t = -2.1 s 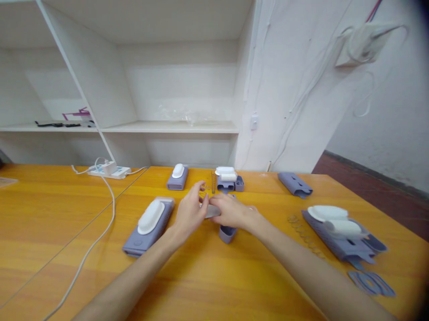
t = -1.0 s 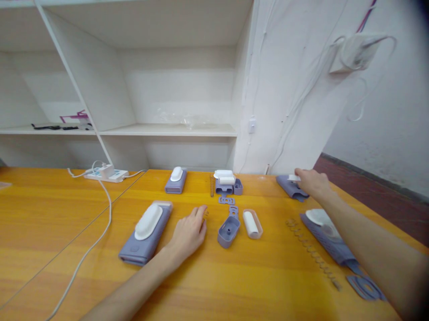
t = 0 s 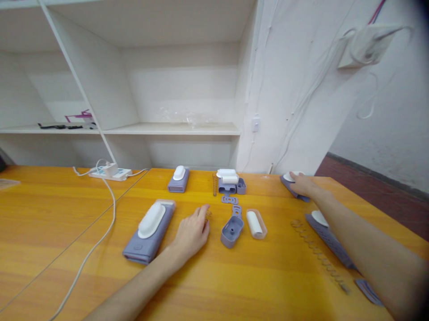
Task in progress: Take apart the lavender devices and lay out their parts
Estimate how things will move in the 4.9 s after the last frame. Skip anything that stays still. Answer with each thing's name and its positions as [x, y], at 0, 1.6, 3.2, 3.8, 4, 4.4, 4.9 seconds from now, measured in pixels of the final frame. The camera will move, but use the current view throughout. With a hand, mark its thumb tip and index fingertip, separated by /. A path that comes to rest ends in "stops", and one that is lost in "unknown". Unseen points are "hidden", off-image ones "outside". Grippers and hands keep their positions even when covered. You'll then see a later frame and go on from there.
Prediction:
white roller in clear cap: [256, 224] [297, 182] [302, 183] stops
flat lavender slotted plate: [237, 211] [237, 211] hidden hidden hidden hidden [313, 206]
long metal coil spring: hidden hidden hidden hidden hidden [202, 212] [233, 202]
left hand: [205, 222]/[209, 208] [205, 222]/[209, 207] [206, 222]/[209, 207] [206, 222]/[209, 207] [206, 222]/[209, 207] [207, 213]/[206, 206] [231, 201]/[223, 196]
right hand: [291, 184]/[290, 172] [307, 183]/[295, 178] unknown

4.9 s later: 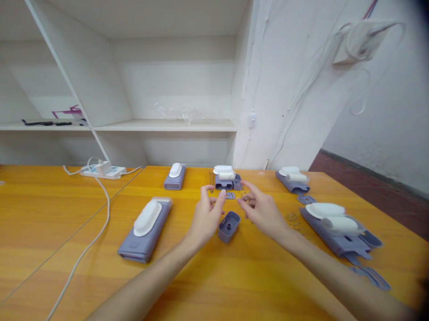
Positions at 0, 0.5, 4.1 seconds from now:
lavender oval end cup: [229, 226] [234, 225] [298, 186]
long metal coil spring: [230, 198] [264, 176] [258, 186]
left hand: [227, 197]/[219, 192] [238, 235]/[239, 219] [238, 240]/[237, 216]
right hand: [238, 200]/[238, 184] [270, 182]/[268, 179] [305, 168]/[304, 172]

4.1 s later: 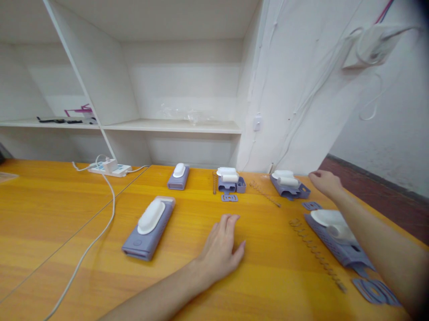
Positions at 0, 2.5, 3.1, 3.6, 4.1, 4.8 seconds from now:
flat lavender slotted plate: [311, 206] [311, 206] [298, 204] [289, 203] [287, 204] [285, 205]
lavender oval end cup: [304, 191] hidden [295, 191] stops

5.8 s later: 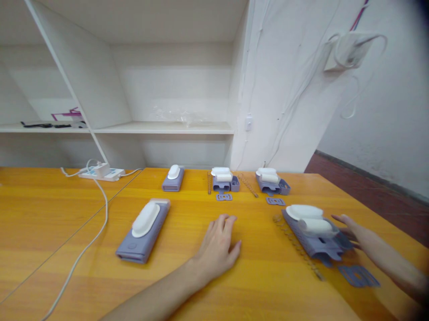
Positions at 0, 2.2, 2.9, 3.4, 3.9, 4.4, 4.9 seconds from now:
lavender device body: [268, 185] [268, 185] [268, 185] [268, 185] [268, 185] [271, 184] [281, 185]
long metal coil spring: [249, 186] [249, 186] [249, 186] [249, 186] [244, 180] [242, 178] [247, 181]
flat lavender slotted plate: [358, 276] hidden hidden [338, 272] stops
left hand: [238, 243]/[238, 220] [307, 259]/[293, 224] [314, 263]/[300, 224] [288, 300]/[278, 263] [284, 299]/[274, 260] stops

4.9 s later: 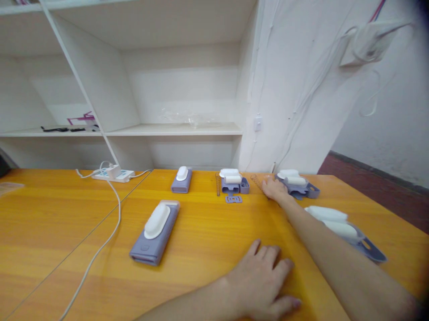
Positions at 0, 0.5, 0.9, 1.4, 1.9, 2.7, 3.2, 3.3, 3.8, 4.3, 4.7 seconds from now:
flat lavender slotted plate: [295, 206] [295, 206] [302, 207] stops
long metal coil spring: [257, 183] [259, 185] [259, 185] [259, 185] [269, 182] [282, 189] stops
lavender device body: [155, 235] [155, 235] [155, 235] [155, 235] [155, 235] [155, 235] [206, 230] [229, 234] [229, 234] [213, 224] [220, 230]
white oval brush: [157, 220] [157, 220] [157, 220] [157, 220] [157, 220] [157, 220] [207, 218] [228, 223] [230, 223] [211, 215] [218, 222]
clear plastic cap: [171, 204] [171, 204] [171, 204] [171, 204] [171, 204] [171, 204] [225, 215] [229, 218] [254, 234] [248, 225] [249, 228]
white lint roller: hidden hidden hidden hidden hidden hidden [223, 215] [227, 218] [252, 234] [232, 219] [242, 230]
left hand: [306, 311]/[292, 267] [306, 311]/[291, 268] [306, 310]/[290, 268] [305, 310]/[290, 269] [304, 309]/[290, 268] [207, 233]/[206, 218] [210, 236]/[208, 199] [225, 244]/[224, 202] [234, 251]/[227, 218] [214, 234]/[209, 208] [221, 245]/[218, 213]
right hand: [262, 181]/[268, 180] [261, 189]/[275, 190] [262, 192]/[272, 193] [263, 192]/[271, 192] [263, 191]/[270, 185] [278, 196]/[271, 192] [244, 217]/[242, 201] [237, 232]/[237, 205] [246, 251]/[241, 215] [243, 237]/[249, 210] [236, 247]/[242, 225]

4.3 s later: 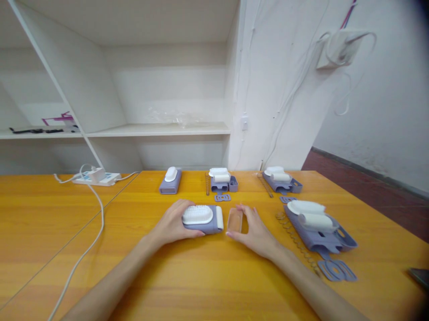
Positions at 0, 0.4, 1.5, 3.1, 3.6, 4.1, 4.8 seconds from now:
lavender device body: [200, 223] [206, 228] [195, 216] [218, 217] [209, 227] [215, 216] [227, 205]
white oval brush: [198, 215] [204, 221] [191, 210] [209, 207] [207, 218] [189, 183] [189, 224]
clear plastic cap: [235, 222] [235, 225] [237, 236] stops
white lint roller: [219, 218] [228, 227] [239, 221] hidden hidden [236, 229] [236, 229]
left hand: [201, 233]/[197, 208] [207, 243]/[204, 212] [198, 227]/[191, 206] [219, 208]/[212, 196] [205, 234]/[213, 213] [194, 197]/[194, 183] [210, 203]/[212, 195]
right hand: [230, 234]/[237, 207] [222, 244]/[228, 222] [239, 233]/[240, 210] [212, 226]/[231, 204] [222, 231]/[226, 201] [232, 219]/[235, 193] [246, 197]/[249, 181]

